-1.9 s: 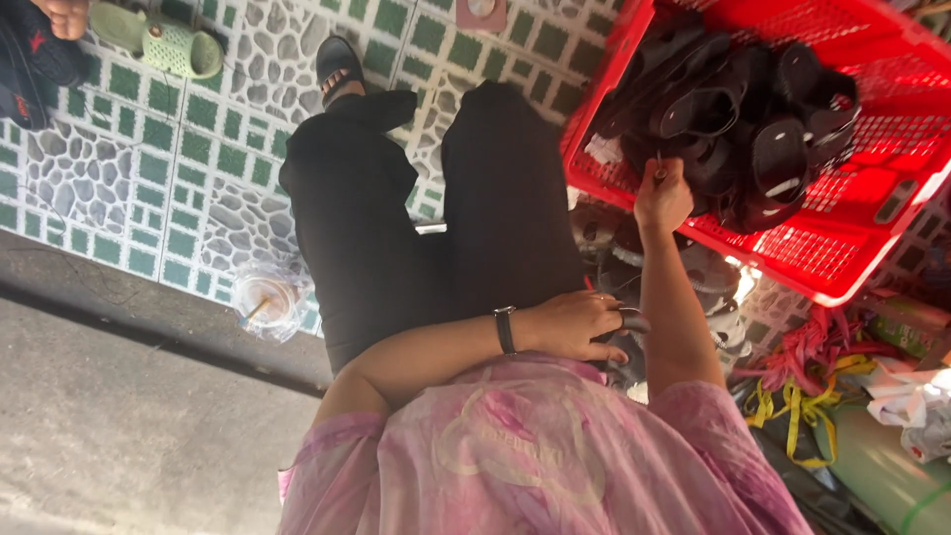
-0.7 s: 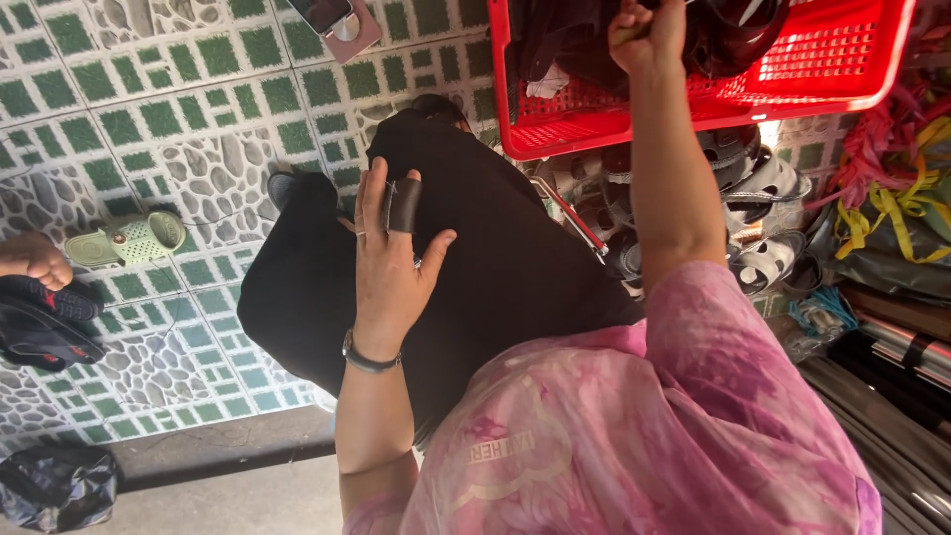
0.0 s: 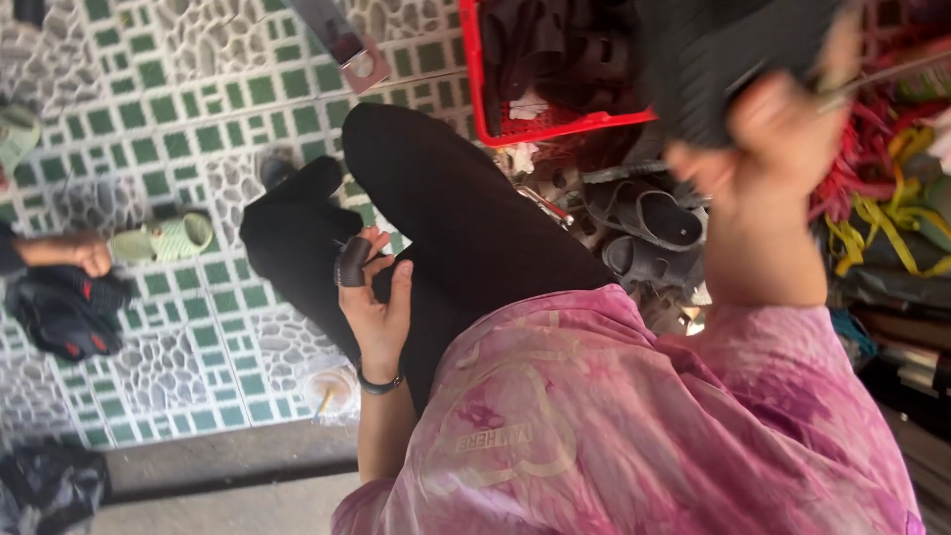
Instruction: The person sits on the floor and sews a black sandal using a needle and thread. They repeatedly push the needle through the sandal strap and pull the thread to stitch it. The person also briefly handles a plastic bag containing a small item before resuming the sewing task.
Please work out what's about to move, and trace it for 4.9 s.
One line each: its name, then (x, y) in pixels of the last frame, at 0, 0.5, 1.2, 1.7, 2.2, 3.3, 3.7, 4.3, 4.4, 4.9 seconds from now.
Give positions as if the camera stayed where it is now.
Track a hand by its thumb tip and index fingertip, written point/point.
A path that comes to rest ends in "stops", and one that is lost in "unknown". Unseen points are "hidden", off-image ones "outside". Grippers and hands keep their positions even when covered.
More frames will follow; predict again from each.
black two-strap sandal: (736, 59) (395, 223) (391, 235) (391, 246) stops
wooden-handled sewing awl: (847, 89) (521, 263) (538, 256) (722, 149) (497, 211) (482, 198) (491, 197) (492, 186) (481, 192) (277, 486)
iced drink cup with straws in a clear plastic bag: (330, 391) (330, 391) (330, 391) (330, 391) (330, 391) (327, 392) (331, 417) (261, 442) (248, 460) outside
thin dark sewing thread: hidden hidden (448, 289) (362, 342) hidden hidden hidden hidden hidden hidden
left hand: (408, 262)/(364, 233) (408, 271)/(354, 253) (447, 296)/(440, 288) (164, 452)/(164, 447) unknown
right hand: (644, 146)/(646, 127) (485, 287)/(487, 240) (505, 285)/(502, 288) (768, 138)/(775, 139) (496, 246)/(485, 211) (474, 215)/(468, 207) (482, 214)/(475, 207) (481, 196)/(471, 193) (468, 205)/(472, 204) (276, 505)/(234, 515)

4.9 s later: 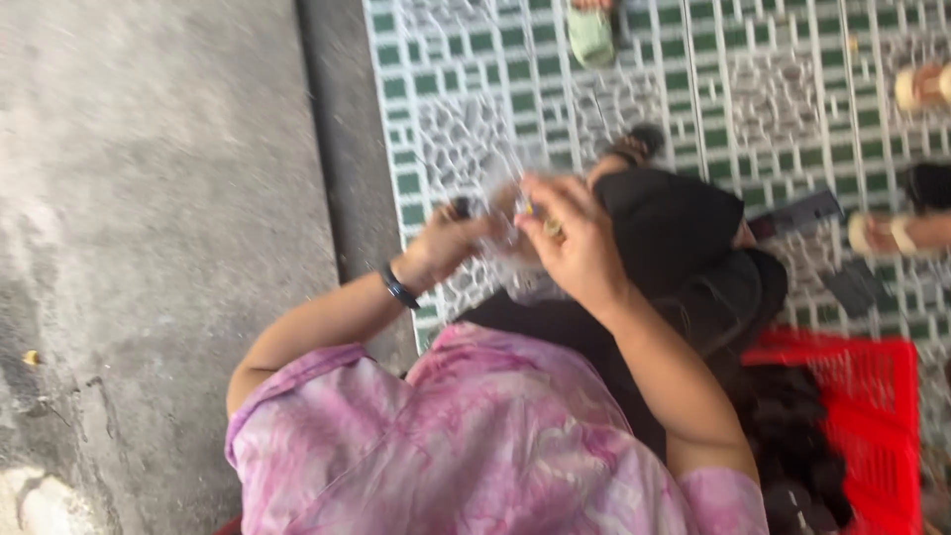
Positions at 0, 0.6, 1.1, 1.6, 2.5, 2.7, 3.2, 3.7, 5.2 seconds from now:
wooden-handled sewing awl: (550, 227) (540, 225) (521, 260) (540, 244) (551, 217) (536, 208) (567, 218) (618, 339) (690, 360)
iced drink cup with straws in a clear plastic bag: (513, 220) (507, 241) (512, 235) (507, 232) (506, 208) (508, 207) (533, 196) (547, 225) (565, 258)
left hand: (508, 224)/(501, 210) (499, 236)/(489, 220) (500, 236)/(489, 223) (503, 219)/(488, 203) (496, 211)/(480, 202) (500, 204)/(485, 193) (517, 215)/(504, 200) (518, 273)/(517, 248) (519, 299)/(517, 283)
right hand: (518, 218)/(527, 185) (511, 230)/(509, 217) (499, 244)/(499, 236) (506, 235)/(514, 232) (512, 195)/(527, 204) (503, 203)/(521, 200) (530, 205)/(532, 202) (558, 351)/(561, 342) (572, 396)/(568, 384)

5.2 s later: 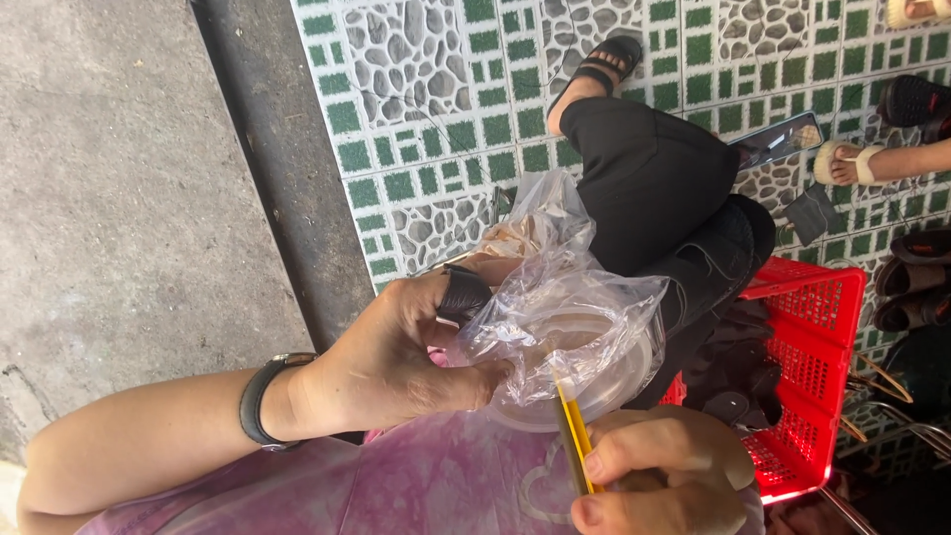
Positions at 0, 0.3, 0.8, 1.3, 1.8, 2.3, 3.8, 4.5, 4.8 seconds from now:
black two-strap sandal: (698, 275) (698, 275) (698, 275) (698, 275) (698, 275) (670, 296) (662, 293) (670, 300) (669, 306)
wooden-handled sewing awl: (736, 487) (657, 485) (798, 400) (783, 450) (735, 447) (640, 379) (636, 365) (643, 368) hidden
iced drink cup with straws in a clear plastic bag: (572, 334) (559, 315) (404, 144) (351, 130) (352, 152) stops
thin dark sewing thread: hidden hidden hidden (419, 123) (419, 123) (419, 123) (439, 233) (438, 143) (437, 141)
left hand: (513, 373)/(509, 352) (501, 352)/(515, 304) (388, 161)/(381, 147) (348, 152)/(330, 150) (370, 227)/(357, 230) (598, 353)/(608, 336) (629, 369)/(626, 337) (627, 348)/(634, 344) (612, 359)/(606, 344)
right hand: (590, 523)/(585, 506) (580, 453)/(577, 429) (753, 355)/(763, 334) (767, 415)/(780, 398) (715, 406)/(725, 396) (611, 360)/(667, 344) (630, 374)/(637, 365) (649, 375)/(648, 365) (649, 379)/(660, 364)

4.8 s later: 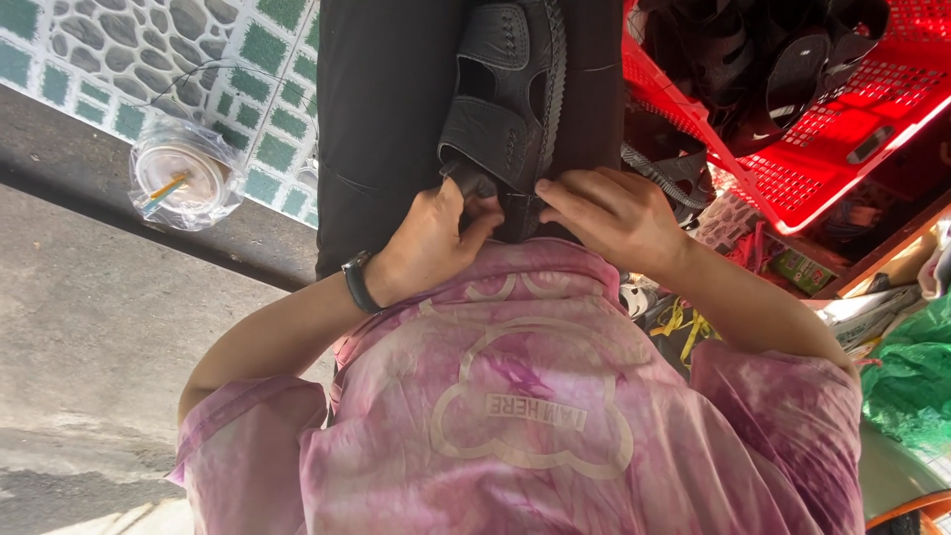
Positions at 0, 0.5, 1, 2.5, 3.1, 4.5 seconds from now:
black two-strap sandal: (501, 104) (503, 113) (490, 111) (477, 104) (486, 111) (552, 219)
wooden-handled sewing awl: hidden hidden hidden hidden (553, 183) (611, 275)
thin dark sewing thread: (253, 74) (272, 79) hidden hidden hidden hidden
left hand: (498, 212)/(479, 202) (538, 221)/(535, 219) (473, 228)/(499, 177) (230, 104)/(176, 31) (475, 236)/(487, 249) (287, 139)/(283, 93)
right hand: (544, 207)/(536, 188) (635, 232)/(582, 204) (552, 226)/(554, 227) outside (531, 165)/(518, 136) (568, 252)/(571, 244)

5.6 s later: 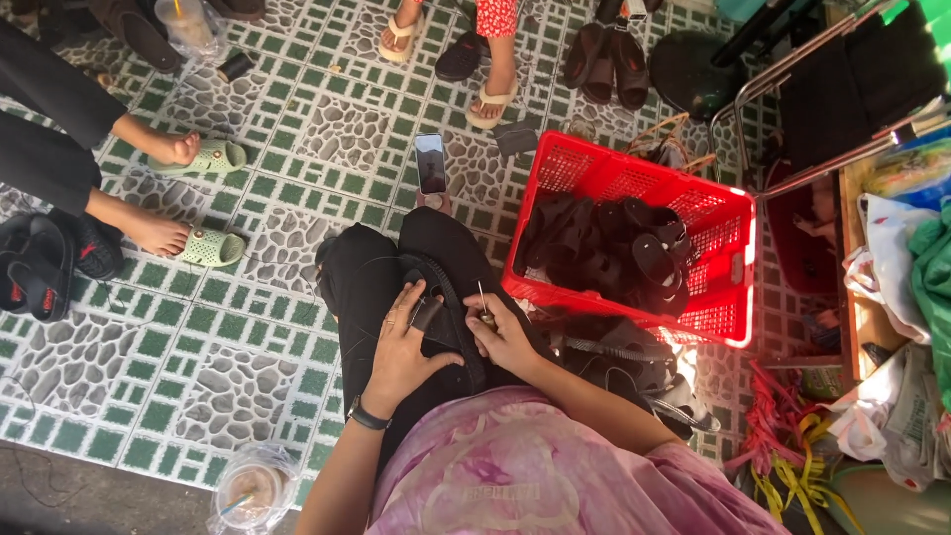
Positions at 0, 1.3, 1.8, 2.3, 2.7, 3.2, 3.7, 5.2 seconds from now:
wooden-handled sewing awl: (486, 317) (480, 319) (480, 318) (538, 266) (599, 233) (486, 252) (573, 200) (486, 320)
left hand: (464, 360)/(439, 297) (452, 349)/(437, 299) (450, 348)/(437, 300) (449, 351)/(436, 303) (448, 351)/(434, 302) (448, 351)/(435, 303) (448, 352)/(436, 304) (496, 384)/(444, 286)
right hand: (473, 322)/(467, 305) (466, 325)/(461, 309) (466, 325)/(461, 309) (518, 262)/(517, 242) (579, 228)/(611, 193) (476, 259)/(462, 224) (549, 208)/(548, 161) (463, 326)/(456, 293)

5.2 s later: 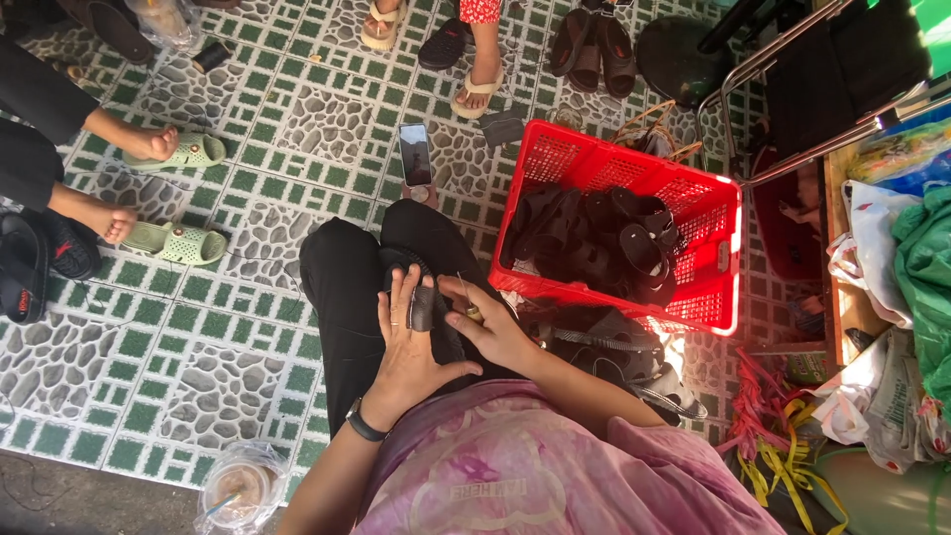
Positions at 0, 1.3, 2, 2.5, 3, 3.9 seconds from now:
wooden-handled sewing awl: (473, 309) (525, 276) (546, 185) (655, 30) (600, 131) (458, 284)
left hand: (483, 374)/(428, 276) (463, 388)/(415, 272) (449, 350)/(401, 243) (485, 377)/(470, 268) (471, 362)/(447, 257) (461, 368)/(432, 291)
right hand: (449, 316)/(441, 283) (511, 262)/(478, 230) (518, 160)/(489, 118) outside (592, 89)/(580, 45) (439, 289)/(431, 276)

